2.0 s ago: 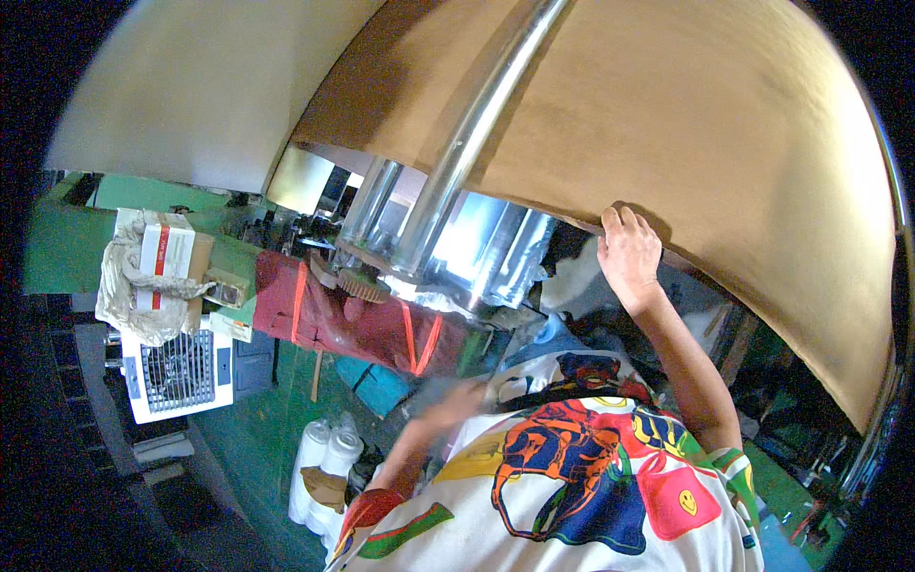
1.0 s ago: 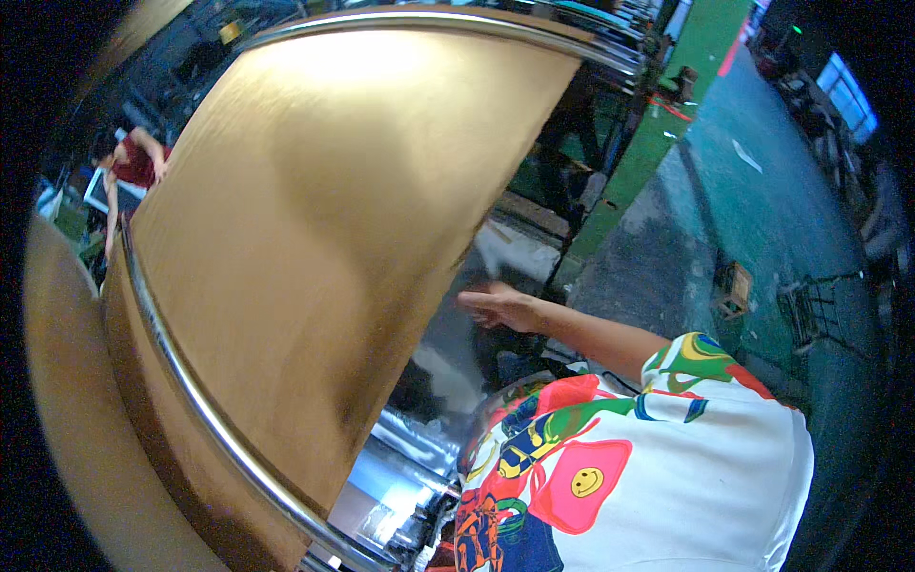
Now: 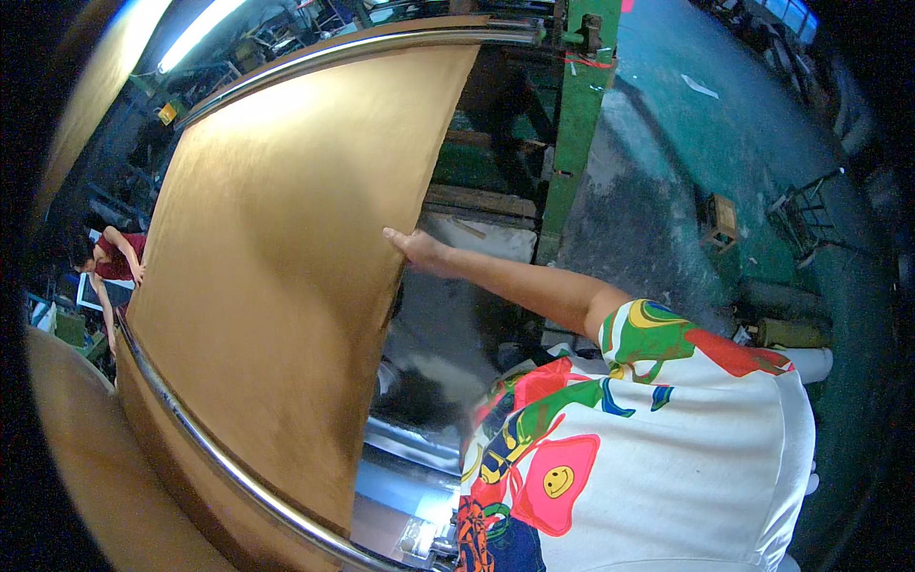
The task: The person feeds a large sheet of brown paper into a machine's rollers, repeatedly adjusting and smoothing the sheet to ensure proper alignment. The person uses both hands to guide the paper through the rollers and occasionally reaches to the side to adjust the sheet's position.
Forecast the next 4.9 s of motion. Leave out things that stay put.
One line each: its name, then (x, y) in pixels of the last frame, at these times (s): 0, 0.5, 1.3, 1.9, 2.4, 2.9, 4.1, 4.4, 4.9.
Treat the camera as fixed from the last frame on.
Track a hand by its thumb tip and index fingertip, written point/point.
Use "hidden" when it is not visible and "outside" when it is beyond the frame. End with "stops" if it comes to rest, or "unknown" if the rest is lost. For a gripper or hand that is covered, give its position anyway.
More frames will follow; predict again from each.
large brown paper sheet: (272, 272) (262, 254) (259, 276) (256, 411) (262, 422) (262, 425) (281, 425) stops
left hand: (344, 500)/(339, 495) (327, 479)/(323, 475) outside outside outside outside outside outside outside
right hand: (385, 235)/(381, 240) (376, 249)/(367, 252) (363, 283)/(358, 282) (390, 274)/(389, 281) (391, 301)/(398, 313) (409, 191)/(404, 198) (405, 235)/(401, 235) (397, 239)/(392, 245) (394, 265)/(395, 277)

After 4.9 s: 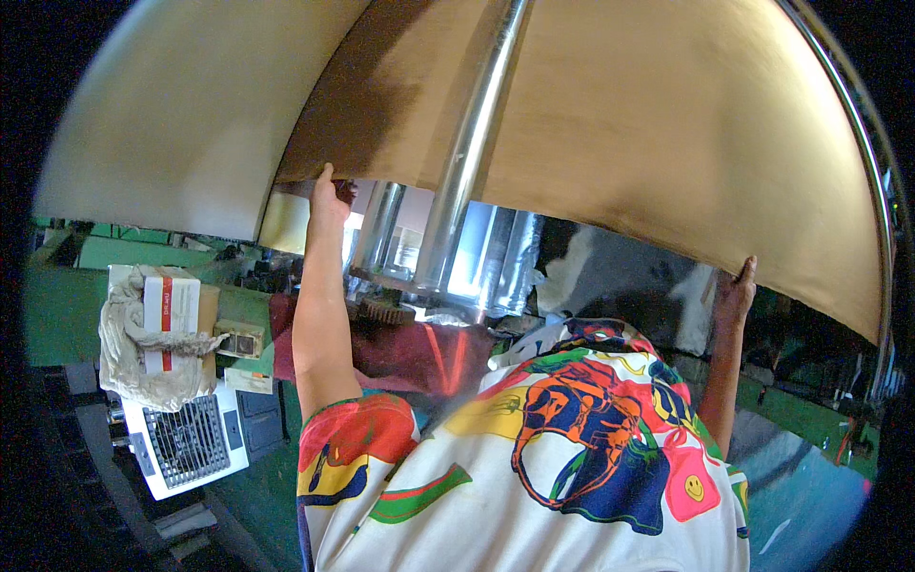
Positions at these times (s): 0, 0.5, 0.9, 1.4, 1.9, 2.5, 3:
large brown paper sheet: (593, 114) (662, 131) (659, 118) (653, 128) (614, 119) (584, 124) (585, 128)
left hand: (328, 162)/(340, 165) (335, 158)/(350, 166) (316, 168)/(331, 176) (327, 155)/(340, 168) (348, 154)/(359, 157) (325, 165)/(337, 171) (330, 160)/(344, 164)
right hand: (753, 260)/(739, 256) (729, 247)/(715, 259) (763, 254)/(754, 252) (791, 269)/(776, 272) (782, 271)/(771, 257) (765, 256)/(756, 255) (751, 253)/(741, 260)

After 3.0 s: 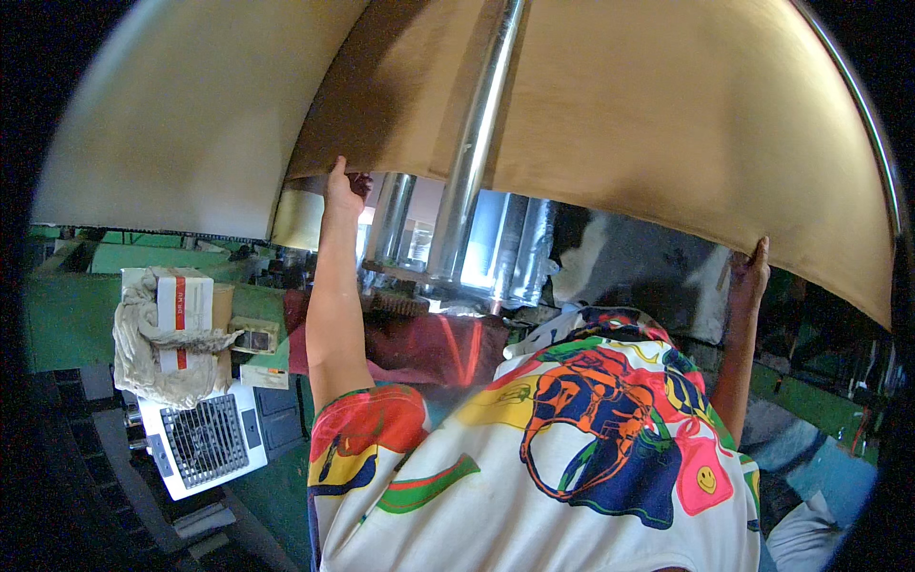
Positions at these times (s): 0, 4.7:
large brown paper sheet: (593, 114) (735, 93)
right hand: (765, 239)/(755, 245) (793, 238)/(776, 226)

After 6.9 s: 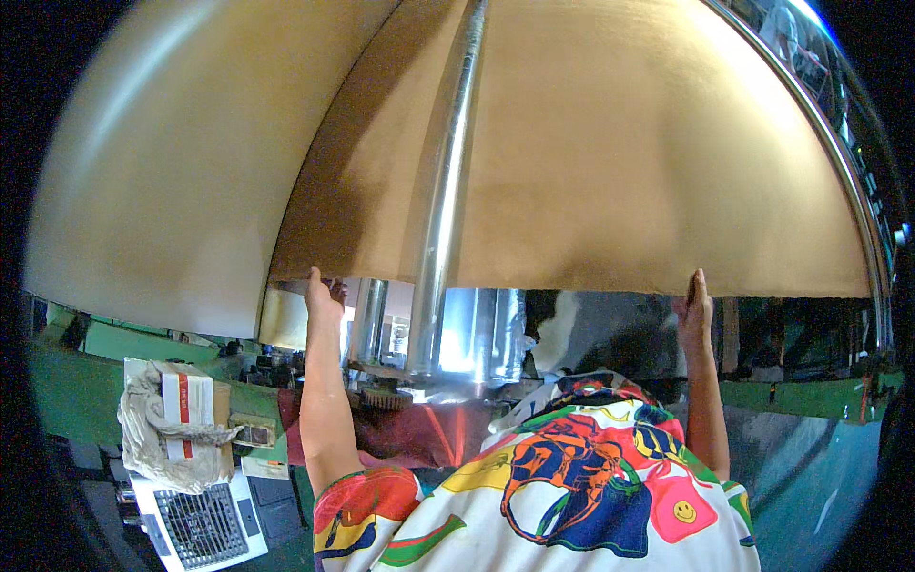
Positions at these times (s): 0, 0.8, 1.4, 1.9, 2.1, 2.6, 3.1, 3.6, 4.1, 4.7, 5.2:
large brown paper sheet: (558, 157) (601, 131) (619, 141) (604, 137) (607, 139) (616, 165) (597, 151) (585, 140) (572, 147) (590, 142) (626, 142)
left hand: (316, 261)/(331, 268) (518, 324)/(522, 337) (503, 265)/(516, 277) (502, 263)/(509, 264) (583, 260)/(591, 264) (550, 275)/(557, 291) (542, 271)/(555, 288) (557, 263)/(564, 263) (596, 266)/(609, 272) (566, 266)/(577, 281) (544, 256)/(552, 270)
right hand: (699, 272)/(692, 286) (772, 266)/(756, 264) (756, 267)/(745, 268) (734, 273)/(722, 280) (729, 271)/(715, 277) (711, 276)/(697, 291) (700, 271)/(689, 291) (687, 269)/(675, 284) (674, 272)/(670, 292) (781, 263)/(766, 255) (776, 263)/(768, 275)

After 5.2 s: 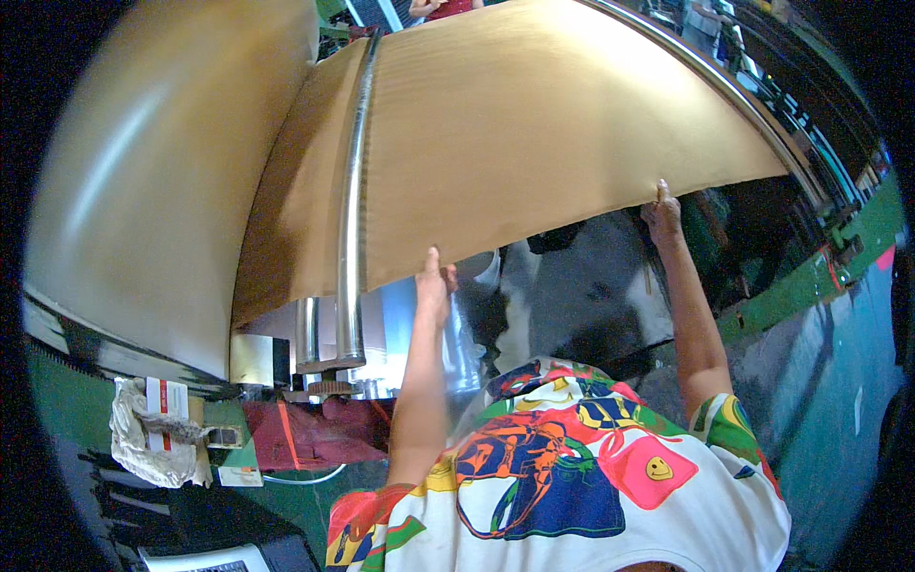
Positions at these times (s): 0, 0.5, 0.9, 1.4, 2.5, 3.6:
large brown paper sheet: (472, 136) (514, 121) (578, 109) (582, 110) (476, 133) (449, 179)
left hand: (434, 249)/(447, 260) (416, 261)/(426, 255) (528, 218)/(533, 220) (508, 216)/(520, 223) (481, 245)/(494, 257) (442, 245)/(453, 255)
right hand: (660, 182)/(655, 196) (642, 204)/(630, 212) (622, 194)/(604, 204) (609, 186)/(591, 198) (577, 216)/(572, 237) (668, 181)/(656, 182)

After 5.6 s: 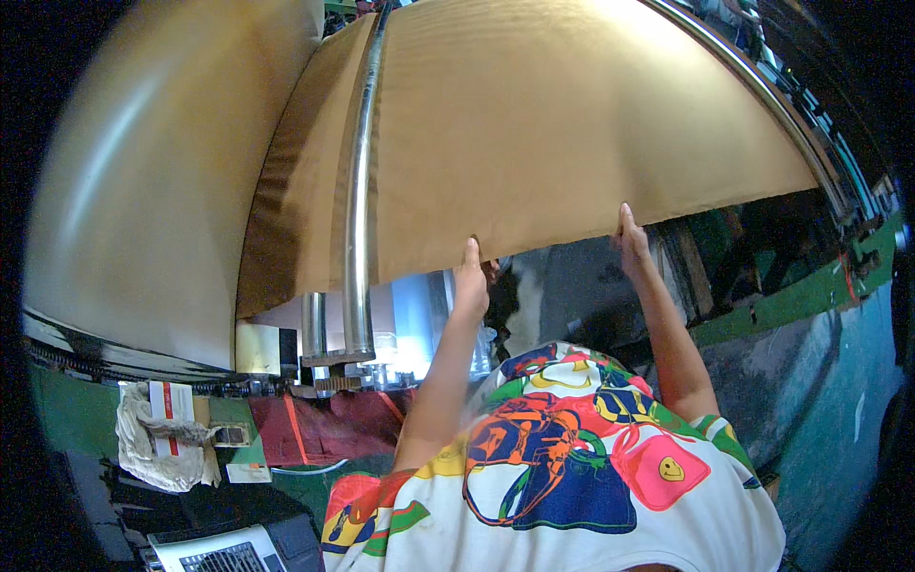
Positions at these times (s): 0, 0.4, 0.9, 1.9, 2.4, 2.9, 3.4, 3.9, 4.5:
large brown paper sheet: (486, 129) (491, 120) (566, 100) (561, 93) (587, 97) (514, 117) (476, 129) (465, 138) (467, 159)
left hand: (475, 239)/(485, 245) (462, 244)/(472, 244) (479, 234)/(477, 239) (475, 237)/(482, 236) (451, 239)/(465, 254) (454, 241)/(468, 251) (435, 254)/(446, 256) (419, 260)/(430, 259) (515, 236)/(523, 250)
right hand: (625, 206)/(615, 225) (615, 209)/(597, 216) (577, 210)/(555, 221) (646, 199)/(634, 200) (638, 196)/(621, 209) (644, 206)/(632, 214) (620, 216)/(614, 236) (604, 222)/(601, 246) (584, 227)/(580, 250)

